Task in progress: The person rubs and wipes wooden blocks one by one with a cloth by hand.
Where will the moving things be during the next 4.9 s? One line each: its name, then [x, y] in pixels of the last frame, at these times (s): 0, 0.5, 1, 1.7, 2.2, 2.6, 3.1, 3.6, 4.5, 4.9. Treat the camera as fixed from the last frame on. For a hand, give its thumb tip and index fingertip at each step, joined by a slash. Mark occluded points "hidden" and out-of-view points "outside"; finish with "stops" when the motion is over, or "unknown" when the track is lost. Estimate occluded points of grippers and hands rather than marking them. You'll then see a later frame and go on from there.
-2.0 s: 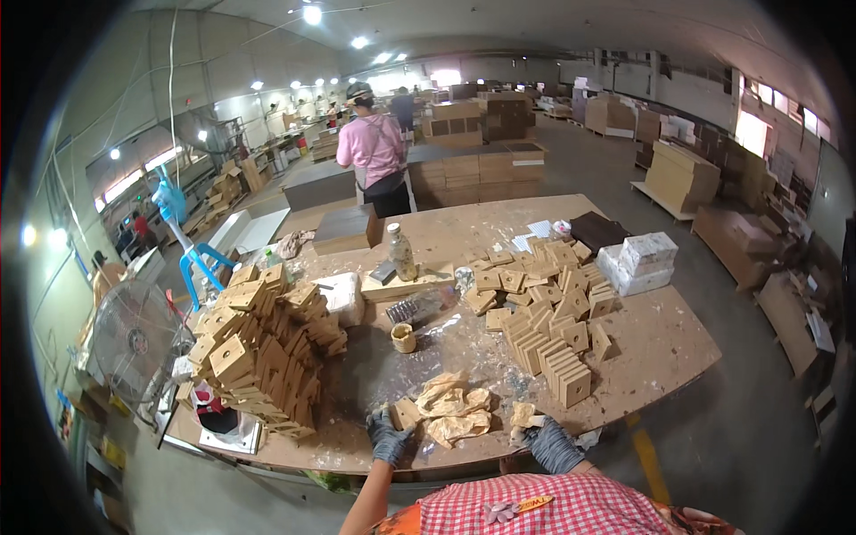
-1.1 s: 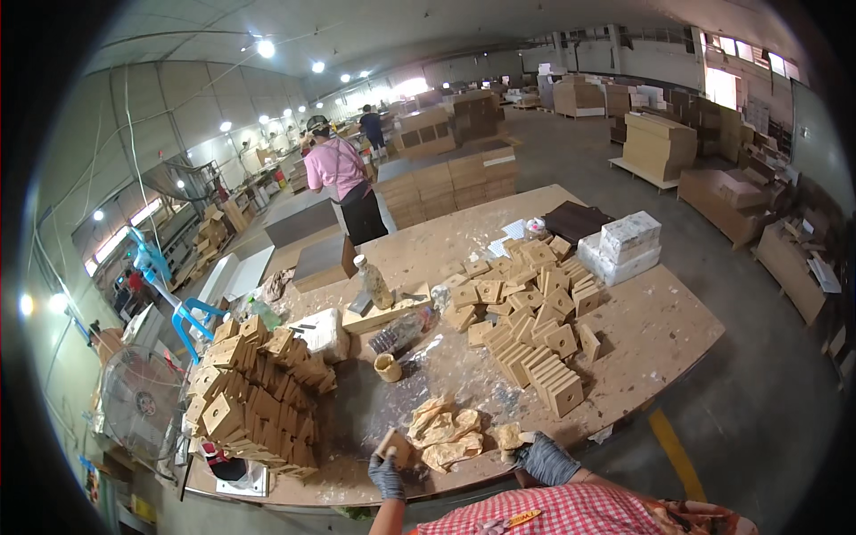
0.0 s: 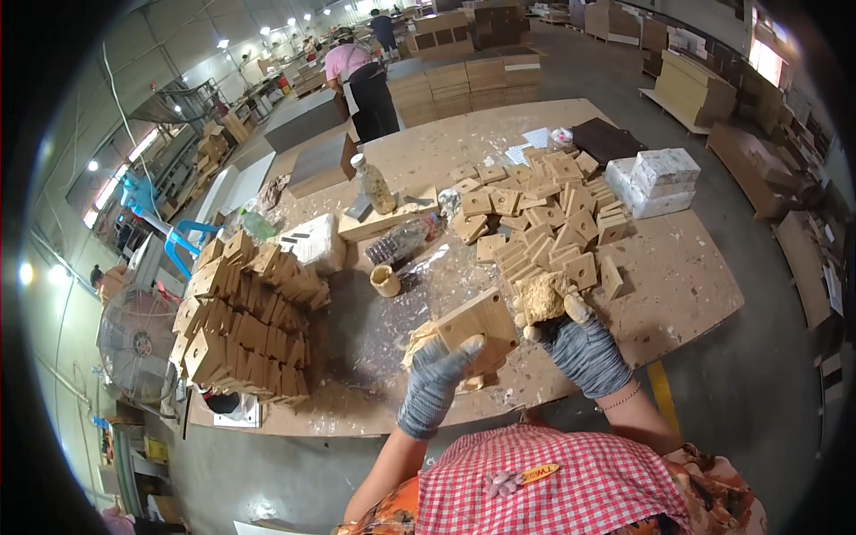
square wooden block with holes: [477, 332] [477, 322] [464, 319] [470, 312] [453, 302] [443, 302] [454, 300] [456, 304] [463, 328] [452, 324]
small stained rag wad: [542, 297] [487, 283] [465, 290] [504, 252] [485, 265] [493, 296] [467, 340] [516, 292] [495, 321] [490, 305]
left hand: [473, 342]/[481, 334] [487, 325]/[487, 314] [474, 327]/[478, 314] [464, 323]/[466, 312] [454, 317]/[456, 304] [433, 313]/[442, 303] [447, 325]/[445, 307] [435, 313]/[451, 307] [439, 323]/[452, 318] [446, 332]/[446, 321]
right hand: [572, 296]/[542, 287] [506, 322]/[495, 291] [488, 321]/[477, 291] [518, 279]/[511, 255] [508, 298]/[497, 267] [511, 332]/[503, 300] [490, 371]/[472, 344] [517, 326]/[518, 294] [518, 319]/[508, 312] [518, 306]/[506, 299]

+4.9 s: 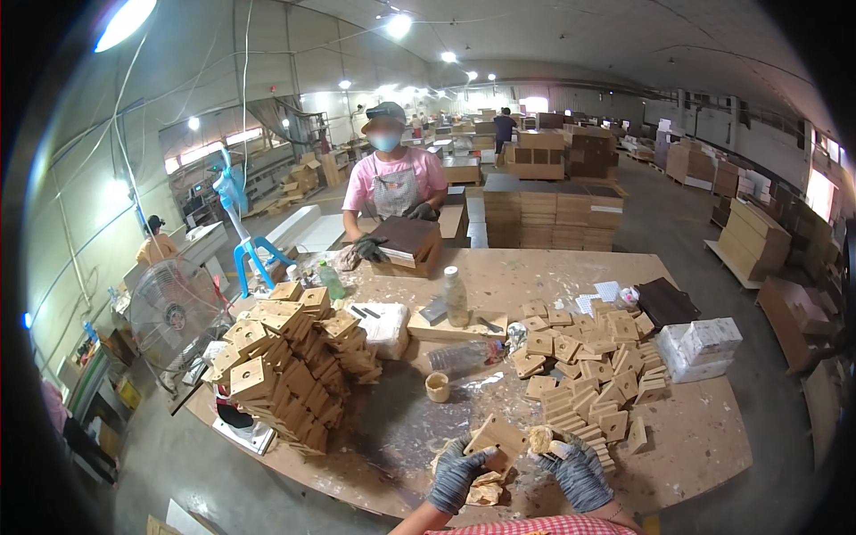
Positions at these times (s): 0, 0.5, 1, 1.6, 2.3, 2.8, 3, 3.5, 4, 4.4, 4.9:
square wooden block with holes: [496, 443] [505, 458] [489, 429] [484, 442] [452, 483] [433, 484] [423, 486] [429, 487] [438, 478] [449, 483] [462, 490]
small stained rag wad: [540, 439] [536, 445] [506, 464] [533, 421] [527, 426] [522, 437] stops
large crumpled beige cloth: [479, 479] [479, 479] [479, 479] [479, 479] [479, 479] [467, 471] [470, 473] [472, 472] [435, 465] [438, 478] [444, 466]
left hand: [490, 449]/[491, 439] [494, 465]/[499, 461] [480, 442]/[481, 434] [474, 453]/[477, 445] [438, 487]/[446, 482] [418, 484]/[425, 482] [410, 484]/[416, 481] [422, 488]/[427, 478] [457, 490]/[454, 468] [476, 505]/[473, 479] [472, 504]/[471, 489]
right hand: [558, 444]/[549, 435] [549, 452]/[546, 438] [512, 486]/[512, 462] [534, 444]/[538, 421] [519, 436]/[528, 425] [471, 479]/[476, 464] [476, 464]/[484, 453] [484, 462]/[494, 452] [451, 479]/[451, 457] [459, 492]/[460, 453] [462, 464]/[467, 447]

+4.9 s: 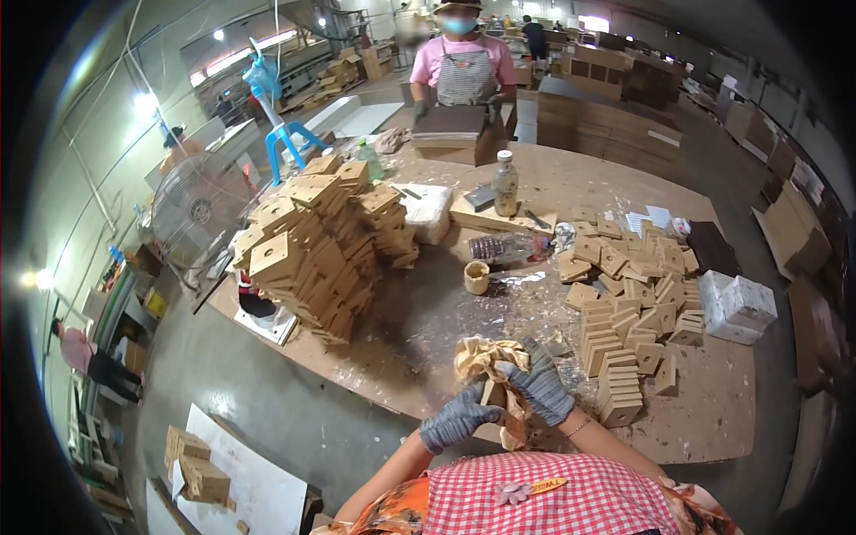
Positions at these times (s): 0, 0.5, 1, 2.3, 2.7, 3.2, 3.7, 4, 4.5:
square wooden block with holes: [494, 396] [499, 383] [479, 362] [479, 358] [488, 364] [501, 371] [505, 374] [507, 374] [499, 380]
small stained rag wad: [555, 348] [555, 348] [555, 348] [558, 343] [562, 339] [561, 349] [571, 354] [565, 356] [591, 350]
large crumpled beige cloth: [491, 365] [520, 336] [518, 341] [514, 414] stops
left hand: [502, 415]/[502, 396] [500, 396]/[507, 366] [484, 374]/[496, 348] [466, 358]/[473, 348] [473, 367]/[477, 354] [483, 373]/[495, 363] [492, 376]/[508, 361] [491, 374]/[511, 358] [480, 387]/[490, 360]
right hand: [500, 366]/[507, 348] [520, 361]/[523, 337] [510, 370]/[521, 336] [549, 357]/[563, 345] [554, 350]/[550, 345] [578, 358]/[550, 348] [575, 378]/[568, 350] [561, 387]/[558, 347] [597, 374]/[585, 342]

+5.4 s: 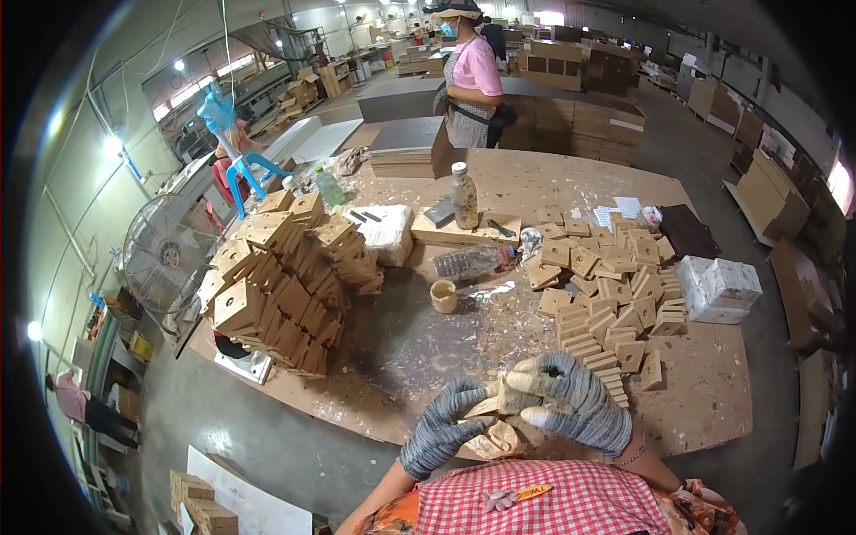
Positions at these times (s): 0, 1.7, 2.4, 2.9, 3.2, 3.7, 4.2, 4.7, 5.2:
square wooden block with holes: [490, 403] [487, 383] [486, 398] [477, 408] [475, 402] [485, 418] [495, 428] [496, 407] [490, 403]
small stained rag wad: [516, 392] [513, 402] [515, 390] [517, 402] [515, 386] [501, 399] [511, 398] [514, 409] [524, 401]
left hand: [491, 424]/[494, 393] [471, 386]/[482, 377] [482, 415]/[468, 371] [481, 415]/[471, 395] [477, 410]/[469, 387] [488, 424]/[483, 403] [487, 413]/[491, 402] [484, 402]/[486, 383] [484, 400]/[494, 399]
right hand: [528, 418]/[515, 379] [522, 424]/[515, 396] [531, 400]/[521, 378] [534, 406]/[518, 389] [534, 391]/[520, 365] [512, 417]/[508, 392] [524, 414]/[518, 387] [523, 424]/[514, 404] [534, 416]/[526, 392]

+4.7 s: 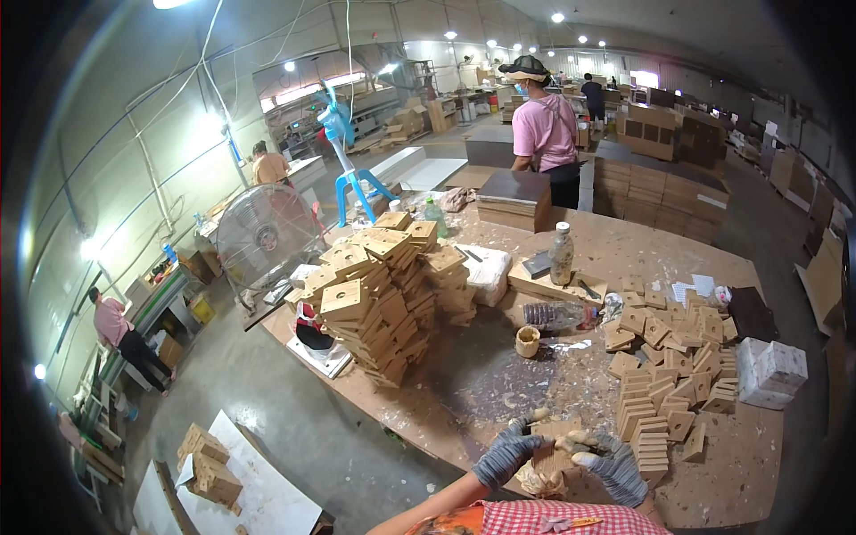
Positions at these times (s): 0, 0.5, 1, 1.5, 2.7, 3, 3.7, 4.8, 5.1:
square wooden block with holes: [554, 444] [551, 438] [554, 447] [557, 451] [561, 449] [567, 455] [602, 435] [565, 441] [562, 437]
small stained rag wad: [572, 444] [583, 438] [610, 440] [572, 450] [576, 439] [589, 433] [639, 422] [606, 427] [601, 428]
left hand: [545, 436]/[550, 422] [548, 433]/[555, 435] [555, 450]/[551, 442] [556, 465]/[560, 449] [554, 462]/[547, 450] [562, 469]/[563, 455] [601, 445]/[596, 430] [562, 440]/[564, 420] [559, 433]/[560, 412]
right hand: [578, 458]/[573, 441] [589, 452]/[586, 431] [617, 453]/[619, 430] [570, 473]/[579, 446] [576, 455]/[577, 434] [592, 449]/[587, 433] [654, 431]/[645, 420] [619, 431]/[611, 420] [617, 433]/[610, 422]

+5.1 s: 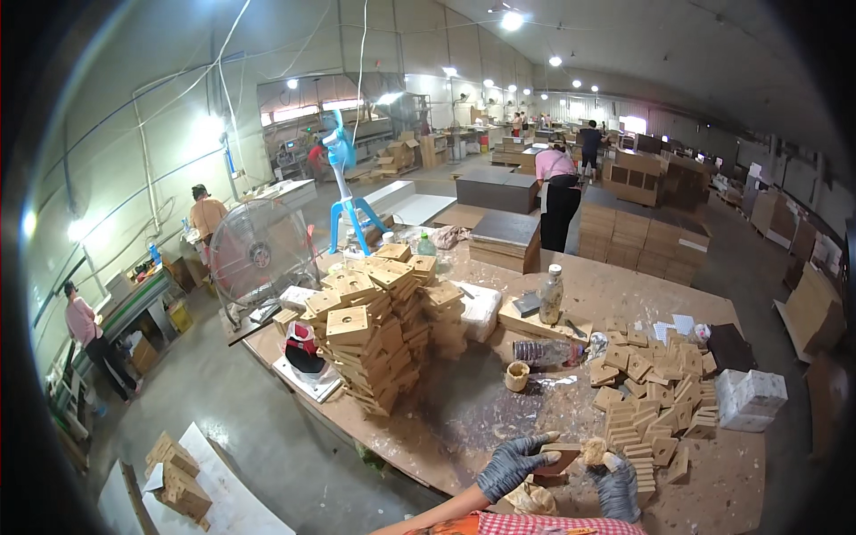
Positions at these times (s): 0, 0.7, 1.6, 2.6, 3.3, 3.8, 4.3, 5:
square wooden block with holes: [558, 460] [541, 461] [355, 239] [571, 493] [536, 489] [539, 490] [439, 344] [556, 423]
small stained rag wad: [594, 452] [585, 443] [608, 423] [665, 461] [685, 408] [667, 439] [700, 447] [737, 455]
left hand: [556, 456]/[555, 438] [534, 446]/[534, 439] [348, 255]/[330, 238] [568, 482]/[571, 471] [530, 475]/[529, 477] [531, 474]/[532, 480] [424, 354]/[419, 330] [543, 415]/[539, 389]
right hand: [610, 456]/[601, 446] [600, 447]/[589, 437] [618, 427]/[607, 420] [670, 461]/[664, 462] [692, 405]/[689, 406] [663, 437]/[659, 433] [684, 437]/[680, 436] [738, 447]/[735, 455]

